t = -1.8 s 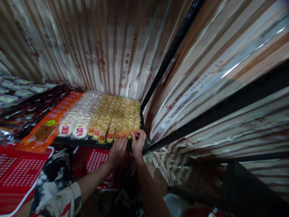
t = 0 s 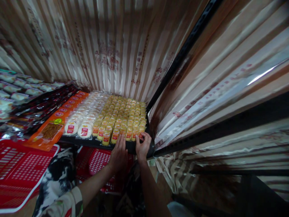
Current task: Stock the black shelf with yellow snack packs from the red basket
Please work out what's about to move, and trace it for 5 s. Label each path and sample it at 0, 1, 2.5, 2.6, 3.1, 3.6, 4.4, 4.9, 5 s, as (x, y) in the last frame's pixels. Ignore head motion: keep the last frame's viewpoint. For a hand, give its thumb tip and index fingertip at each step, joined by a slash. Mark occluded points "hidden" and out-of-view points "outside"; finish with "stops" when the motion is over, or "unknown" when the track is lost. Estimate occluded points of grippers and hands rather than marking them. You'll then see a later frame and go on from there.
left hand: (126, 149)/(126, 138) (128, 146)/(128, 137) (130, 146)/(130, 135) (128, 147)/(128, 137) (121, 148)/(119, 136) (122, 145)/(120, 135) (123, 144)/(120, 134) (123, 145)/(121, 135) (123, 145)/(122, 136)

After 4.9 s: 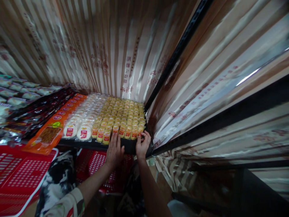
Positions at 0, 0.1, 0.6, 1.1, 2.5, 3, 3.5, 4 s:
left hand: (122, 145)/(120, 136) (122, 146)/(121, 137) (104, 152)/(108, 141) (105, 148)/(109, 139) (103, 140)/(100, 129) (104, 139)/(101, 129) (103, 140)/(101, 130) (102, 144)/(104, 136)
right hand: (141, 136)/(141, 134) (141, 136)/(141, 133) (116, 144)/(113, 137) (111, 140)/(109, 132) (109, 138)/(110, 131) (109, 138)/(111, 130) (110, 139)/(112, 132) (108, 140)/(112, 134)

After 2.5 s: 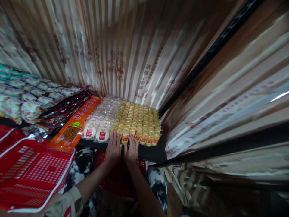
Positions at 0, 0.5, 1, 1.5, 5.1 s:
left hand: (120, 144)/(119, 133) (121, 143)/(119, 133) (121, 145)/(120, 134) (120, 148)/(122, 141) (119, 169)/(120, 168)
right hand: (127, 143)/(128, 135) (127, 143)/(128, 135) (128, 143)/(129, 137) (126, 144)/(130, 139) (121, 176)/(120, 172)

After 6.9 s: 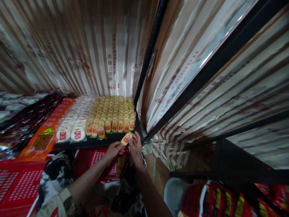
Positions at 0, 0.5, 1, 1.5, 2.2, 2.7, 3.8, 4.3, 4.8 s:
yellow snack pack with red label: (127, 139) (130, 134) (133, 117) (137, 105) (137, 104) (137, 105) (135, 104) stops
left hand: (126, 144)/(124, 147) (126, 136)/(125, 129) (133, 116)/(132, 112) (137, 103)/(136, 102) (139, 103)/(138, 102) (136, 103)/(135, 103) (138, 112)/(141, 112) (123, 134)/(128, 131) (120, 136)/(124, 132)
right hand: (129, 138)/(135, 132) (131, 134)/(137, 127) (138, 125)/(140, 119) (135, 116)/(137, 113) (134, 118)/(136, 115) (134, 118)/(136, 114) (137, 119)/(137, 115) (134, 118)/(136, 114) (127, 131)/(126, 127)

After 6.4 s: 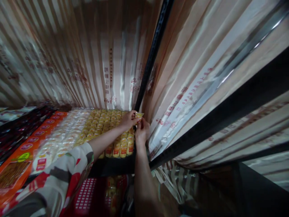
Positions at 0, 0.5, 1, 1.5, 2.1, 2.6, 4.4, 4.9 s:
yellow snack pack with red label: (139, 116) (137, 118) (138, 121) (137, 121) hidden hidden (133, 120) (133, 120)
left hand: (139, 119)/(138, 114) (138, 119)/(138, 115) (136, 120)/(134, 119) (135, 120)/(135, 120) (136, 119)/(136, 121) (138, 123)/(138, 124) unknown
right hand: (141, 122)/(141, 117) (140, 123)/(140, 120) (138, 123)/(138, 121) (138, 124)/(136, 122) (136, 124)/(135, 124) (140, 125)/(138, 123) unknown

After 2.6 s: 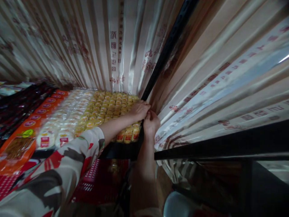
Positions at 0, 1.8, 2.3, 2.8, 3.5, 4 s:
yellow snack pack with red label: hidden hidden hidden (95, 164) (106, 171) (141, 131)

